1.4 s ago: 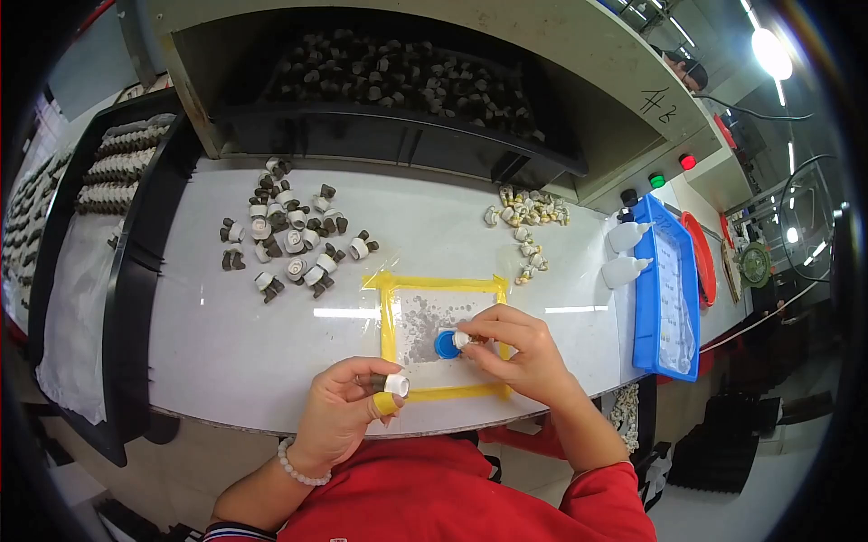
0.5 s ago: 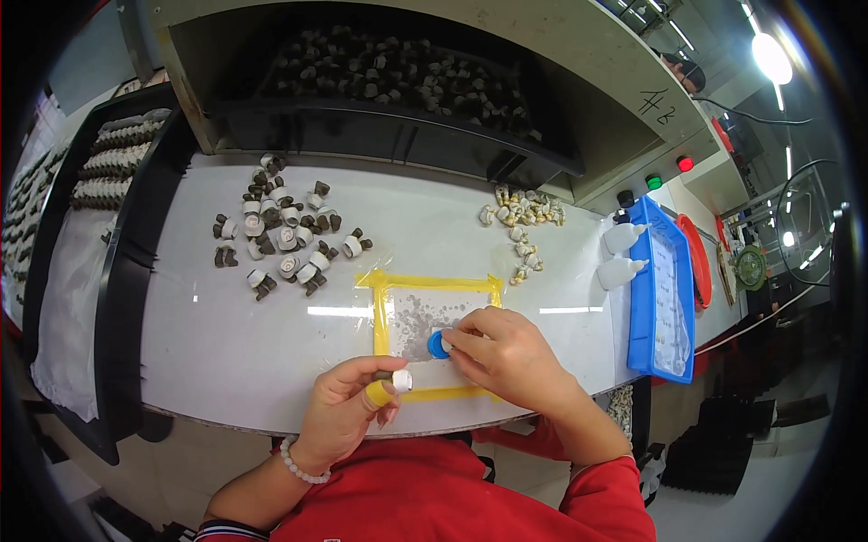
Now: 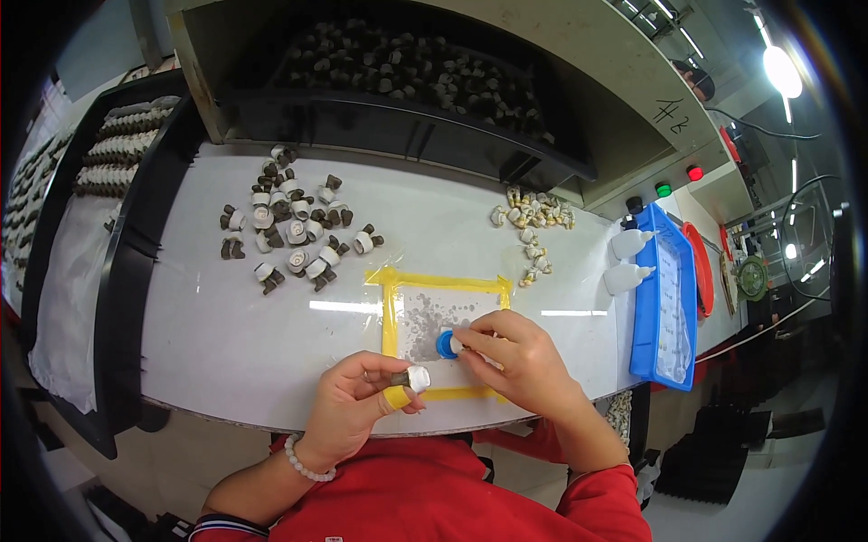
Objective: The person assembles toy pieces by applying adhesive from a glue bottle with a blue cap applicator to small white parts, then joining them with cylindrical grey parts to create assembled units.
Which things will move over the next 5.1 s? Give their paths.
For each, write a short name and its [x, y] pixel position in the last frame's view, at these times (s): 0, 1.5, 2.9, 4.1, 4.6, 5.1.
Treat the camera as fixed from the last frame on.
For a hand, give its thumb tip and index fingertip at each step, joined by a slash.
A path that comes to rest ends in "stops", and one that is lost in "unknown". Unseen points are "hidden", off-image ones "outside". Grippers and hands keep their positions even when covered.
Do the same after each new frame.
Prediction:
grey and white toy base: [412, 379] [317, 370] [255, 359] stops
small white and yellow toy top: [458, 344] [333, 357] [267, 338] stops
grey and white toy base: hidden hidden [394, 382] [413, 379] stops
small white and yellow toy top: hidden [526, 279] [480, 336] [451, 366] [459, 345] [464, 346]
left hand: [405, 391]/[398, 367] [313, 394]/[303, 371] [379, 379]/[390, 362] [405, 390]/[403, 369] stops
right hand: [469, 357]/[462, 337] [533, 293]/[534, 279] [487, 345]/[483, 325] [461, 374]/[450, 352] [470, 354]/[465, 336] [473, 356]/[468, 338]

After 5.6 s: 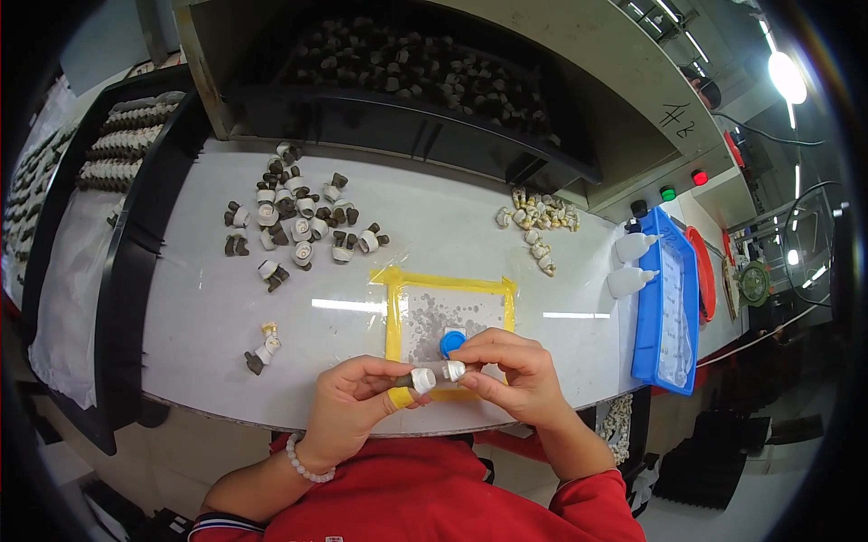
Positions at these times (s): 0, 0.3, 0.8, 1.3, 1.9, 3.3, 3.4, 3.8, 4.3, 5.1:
grey and white toy base: [418, 381] [415, 382] [418, 386] [290, 374] hidden [277, 363] stops
small white and yellow toy top: [456, 370] [440, 376] [435, 384] [301, 356] hidden [287, 341] stops
grey and white toy base: hidden hidden hidden hidden hidden [406, 377] [407, 377] [408, 379] [411, 383] [296, 376]
small white and yellow toy top: hidden hidden hidden [548, 263] [505, 340] [459, 361] [447, 371] [426, 373] [428, 380] [308, 358]
left hand: [406, 395]/[410, 371] [405, 395]/[409, 371] [406, 393]/[413, 377] [289, 391]/[285, 378] [278, 334]/[254, 295] [377, 378]/[405, 360] [376, 377]/[404, 361] [385, 379]/[410, 360] [400, 389]/[404, 368] [296, 389]/[273, 368]
right hand: [461, 380]/[452, 358] [449, 386]/[436, 363] [445, 392]/[432, 370] [548, 275]/[558, 260] [513, 344]/[513, 328] [465, 373]/[458, 348] [454, 384]/[445, 358] [438, 385]/[427, 362] [437, 390]/[428, 368] [531, 293]/[534, 283]

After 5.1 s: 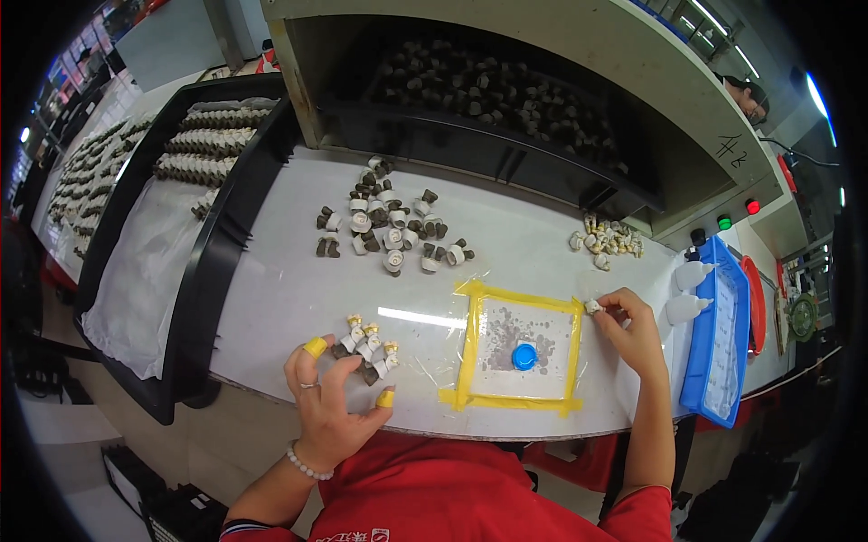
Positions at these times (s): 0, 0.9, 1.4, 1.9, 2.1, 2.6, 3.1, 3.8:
grey and white toy base: hidden [388, 316] [491, 384] [494, 387] [495, 387] [493, 396] [316, 329] [335, 335]
small white and yellow toy top: [594, 306] [532, 357] [537, 358] [523, 380] [517, 382] [509, 394] [329, 314] [346, 317]
small white and yellow toy top: hidden hidden hidden hidden hidden hidden [607, 265] [597, 302]
left hand: [372, 385]/[356, 362] [381, 331]/[382, 294] [485, 401]/[490, 371] [483, 400]/[489, 374] [483, 400]/[488, 375] [479, 411]/[484, 387] [312, 347]/[308, 327] [328, 347]/[330, 327]
right hand: [598, 316]/[602, 306] [541, 368]/[536, 349] [542, 370]/[539, 348] [530, 392]/[521, 368] [525, 393]/[517, 370] [522, 400]/[513, 375] [607, 276]/[613, 263] [601, 311]/[603, 298]

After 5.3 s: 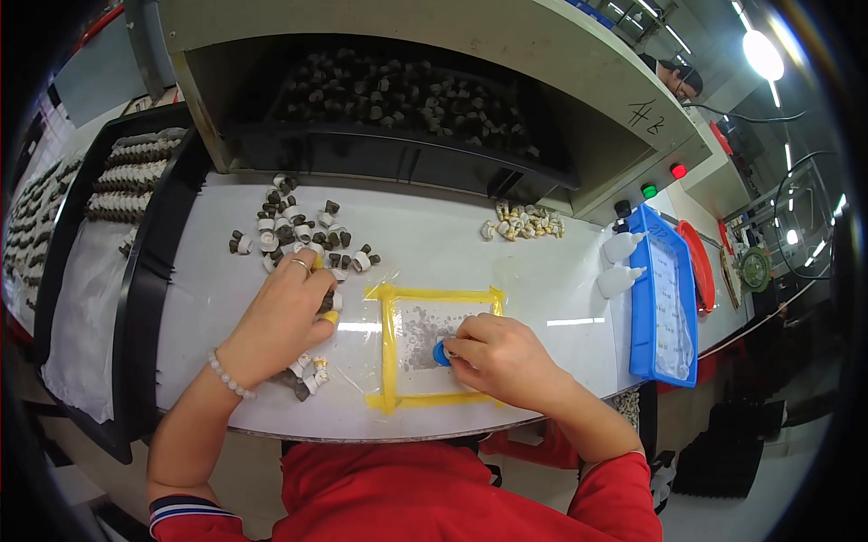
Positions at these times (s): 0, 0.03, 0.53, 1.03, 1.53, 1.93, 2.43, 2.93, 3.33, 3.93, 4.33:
grey and white toy base: [331, 301] [333, 302] [422, 386] [422, 385] [421, 385] [423, 387] [423, 394] [339, 412] [322, 398] stops
small white and yellow toy top: [449, 351] [450, 351] [462, 358] [466, 345] [460, 352] [449, 380] [440, 389] [357, 408] hidden hidden hidden
left hand: [323, 317]/[331, 287] [325, 321]/[332, 290] [414, 403]/[416, 373] [413, 402]/[414, 375] [414, 401]/[413, 376] [412, 400]/[413, 378] [412, 404]/[417, 383] [288, 385]/[258, 343] [291, 377]/[282, 349] [301, 381]/[285, 353] [302, 393]/[287, 352]
right hand: [465, 360]/[456, 350] [465, 360]/[455, 350] [470, 370]/[459, 347] [475, 357]/[467, 338] [472, 361]/[463, 343] [460, 391]/[447, 368] [449, 399]/[438, 378] [374, 411]/[358, 401] [352, 395]/[338, 386] [360, 400]/[342, 388] [359, 400]/[341, 388]

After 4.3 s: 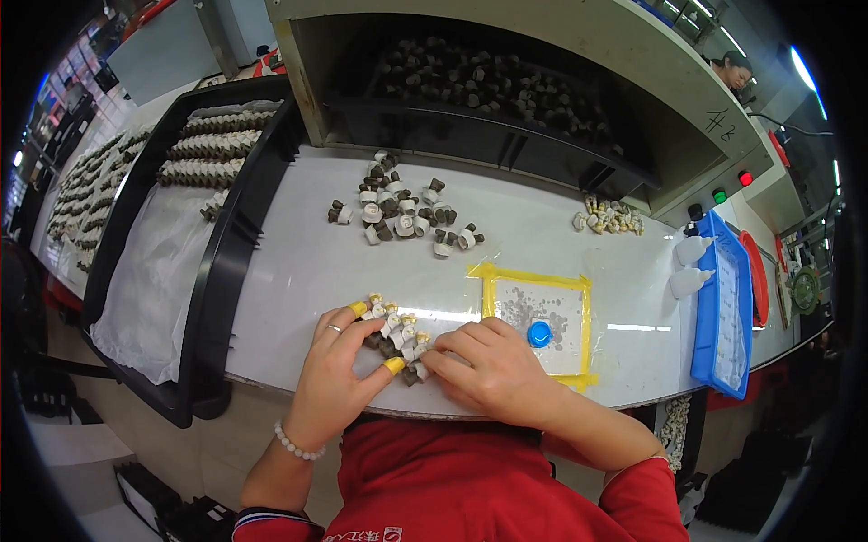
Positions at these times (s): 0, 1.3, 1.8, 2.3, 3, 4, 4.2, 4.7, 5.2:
left hand: [390, 366]/[381, 324] [417, 385]/[400, 329] [402, 379]/[380, 323] [184, 225]/[165, 208] [200, 205]/[192, 204] [352, 245]/[352, 200] [389, 189]/[384, 161] [428, 234]/[427, 198] [424, 270]/[435, 243]
right hand: [448, 377]/[434, 363] [495, 367]/[493, 358] [628, 345]/[629, 341] [624, 346]/[625, 343] [623, 346]/[624, 344] [618, 348]/[619, 341] [619, 349]/[621, 342] [619, 252]/[632, 229] [583, 257]/[600, 229]

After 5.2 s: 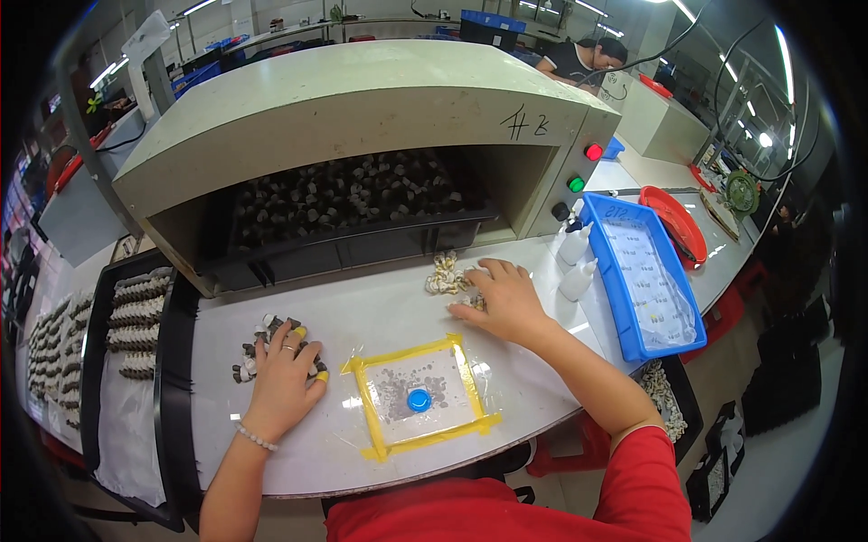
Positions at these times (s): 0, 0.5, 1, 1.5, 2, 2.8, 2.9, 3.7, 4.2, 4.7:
grey and white toy base: hidden hidden hidden hidden [357, 430] [399, 435] [398, 433] [408, 434] [415, 441] [287, 448]
small white and yellow toy top: hidden hidden [453, 269] [469, 391] [465, 395] [426, 398] [430, 397] [418, 427] [425, 436] [291, 433]
left hand: [317, 376]/[318, 351] [311, 386]/[318, 364] [301, 402]/[299, 369] [309, 396]/[314, 377] [354, 439]/[351, 401] [395, 449]/[394, 422] [394, 448]/[393, 423] [398, 445]/[400, 425] [406, 451]/[407, 435] [290, 456]/[276, 439]
right hand: [457, 311]/[468, 277] [460, 317]/[465, 297] [454, 275]/[455, 265] [477, 394]/[466, 380] [472, 403]/[462, 391] [438, 405]/[430, 394] [441, 404]/[430, 392] [431, 433]/[413, 416] [435, 429]/[421, 416] [450, 312]/[445, 301]

